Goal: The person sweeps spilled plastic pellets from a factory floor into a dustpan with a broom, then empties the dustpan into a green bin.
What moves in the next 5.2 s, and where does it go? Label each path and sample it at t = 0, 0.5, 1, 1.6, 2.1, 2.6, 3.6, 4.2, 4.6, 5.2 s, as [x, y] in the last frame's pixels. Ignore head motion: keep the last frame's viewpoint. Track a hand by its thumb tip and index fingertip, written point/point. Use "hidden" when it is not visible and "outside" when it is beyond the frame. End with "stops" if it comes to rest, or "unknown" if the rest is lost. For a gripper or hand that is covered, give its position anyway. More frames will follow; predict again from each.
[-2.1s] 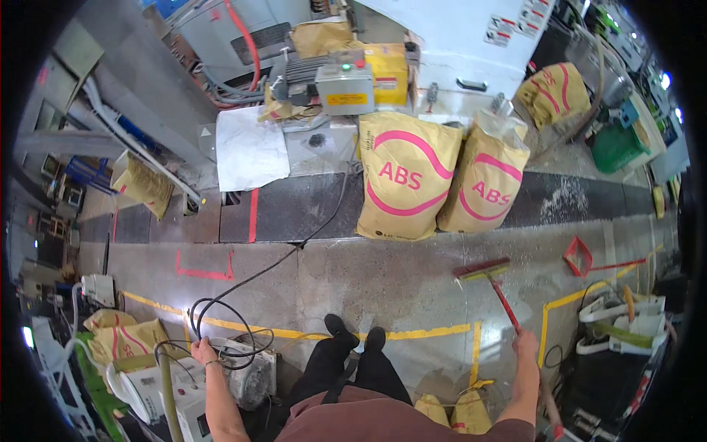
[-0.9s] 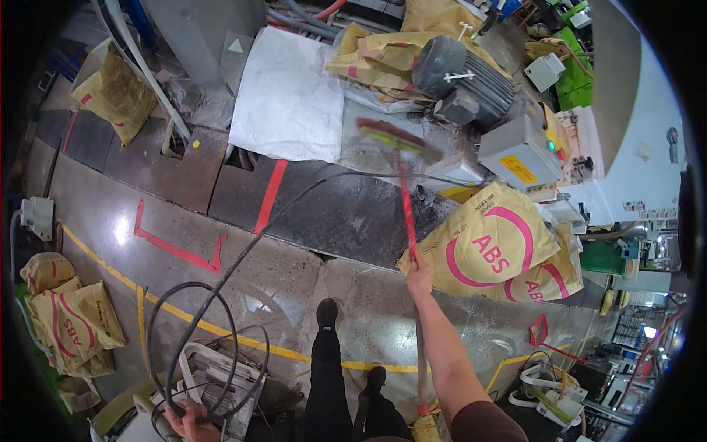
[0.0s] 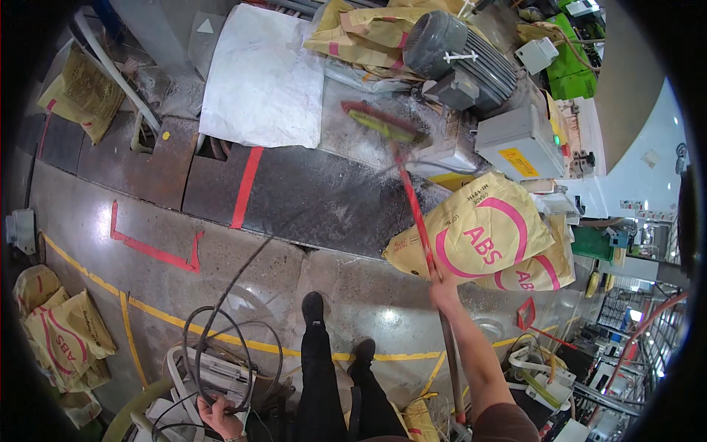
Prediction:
red-handled broom with green head: [420, 227] [400, 237] [411, 238] [405, 303] [390, 323] [385, 314] [404, 311] [386, 329] [374, 283] [399, 376]
coiled black power cable: [221, 343] [227, 336] [208, 329] [195, 311] [180, 306] [183, 305] [195, 305] [183, 285] [158, 285] [183, 305]
left hand: [218, 397]/[215, 397] [231, 391]/[227, 392] [213, 388]/[207, 388] [200, 377]/[196, 382] [188, 385]/[183, 384] [191, 384]/[187, 385] [182, 360]/[184, 371] [174, 345]/[173, 351] [151, 359]/[151, 366] [184, 380]/[183, 386]
right hand: [433, 266]/[432, 252] [411, 284]/[412, 265] [420, 284]/[421, 265] [415, 362]/[418, 342] [401, 384]/[405, 365] [396, 371]/[399, 355] [415, 364]/[417, 346] [391, 378]/[396, 360] [392, 334]/[390, 310] [405, 422]/[408, 406]

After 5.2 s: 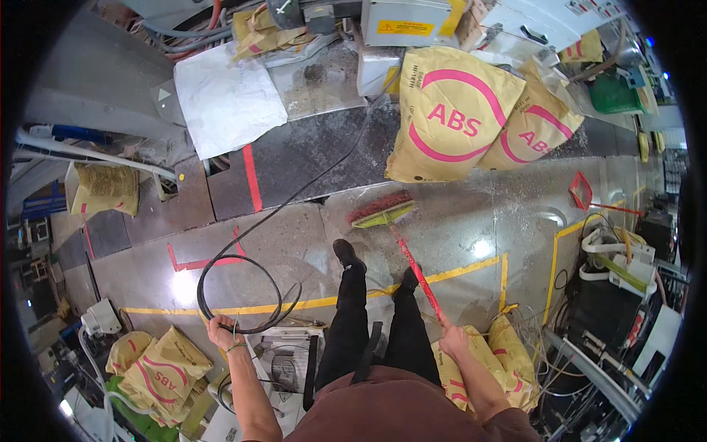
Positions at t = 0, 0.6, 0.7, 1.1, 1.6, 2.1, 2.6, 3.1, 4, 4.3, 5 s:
red-handled broom with green head: [421, 278] [419, 262] [439, 275] [508, 282] [460, 281] [556, 259] [508, 253] [512, 253] [496, 199] [483, 165] [463, 183]
coiled black power cable: [239, 287] [229, 268] [249, 261] [264, 218] stops
brown ABS paper sack of plastic scraps: [451, 115] [451, 115] [451, 115] [451, 115] [451, 115] [451, 115] [452, 114] [439, 130] [332, 253] [311, 279] [310, 282]
left hand: [216, 316]/[216, 321] [209, 308]/[192, 309] [231, 311]/[216, 308] [321, 363]/[318, 358] [314, 323]/[310, 316] [403, 283]/[396, 278] [466, 84]/[469, 60] [463, 167]/[454, 159] [343, 285]/[331, 289] [308, 325]/[298, 324] [309, 330]/[282, 330]
right hand: [443, 330]/[442, 311] [445, 304]/[439, 282] [469, 317]/[462, 297] [524, 322]/[520, 303] [481, 295]/[474, 288] [569, 286]/[565, 276] [518, 306]/[520, 297] [523, 301]/[522, 294] [512, 249]/[511, 238] [481, 195]/[484, 186] [466, 230]/[473, 213]

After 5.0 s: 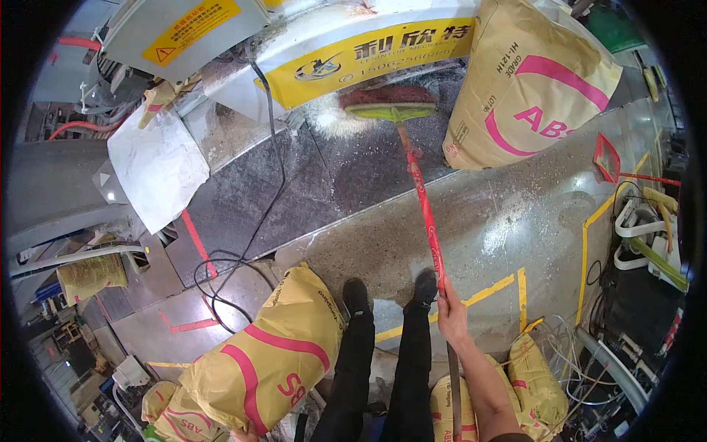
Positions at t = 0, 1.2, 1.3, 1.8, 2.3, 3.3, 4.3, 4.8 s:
red-handled broom with green head: [430, 221] [345, 155] [354, 157] [383, 182] [371, 172] [417, 185] [440, 262] [429, 328]
brown ABS paper sack of plastic scraps: [271, 354] [267, 350] [267, 347] [268, 345] [264, 345] [234, 334] [180, 183] [152, 189]
left hand: [254, 422]/[234, 417] [237, 439]/[227, 437] [236, 439]/[226, 435] [237, 422]/[225, 422] [246, 436]/[233, 431] [169, 411]/[164, 406] [181, 298]/[180, 294] [189, 246]/[193, 229]
right hand: [440, 296]/[449, 270] [347, 199]/[354, 174] [359, 205]/[366, 179] [394, 236]/[399, 211] [381, 219]/[385, 195] [433, 257]/[435, 231] [467, 360]/[471, 339] [455, 413]/[460, 392]

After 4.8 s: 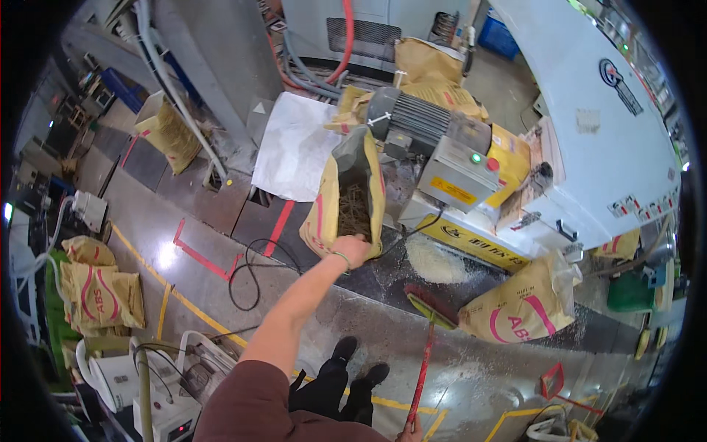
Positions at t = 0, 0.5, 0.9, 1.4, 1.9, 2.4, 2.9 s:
red-handled broom with green head: [423, 370] [411, 387] [412, 386] [407, 398] [416, 404] [439, 422] [422, 426]
brown ABS paper sack of plastic scraps: [345, 199] [328, 255] [342, 218] [368, 215] [374, 221] [400, 233] [399, 240]
left hand: [362, 257]/[366, 251] [347, 335]/[350, 333] [347, 296]/[344, 290] [363, 277]/[368, 275] [364, 237]/[361, 230] [400, 244]/[412, 224] [366, 355]/[373, 344]
right hand: [407, 422]/[411, 415] [405, 430]/[413, 423] [398, 427]/[406, 418] [383, 432]/[395, 426] [391, 441]/[402, 436] outside outside

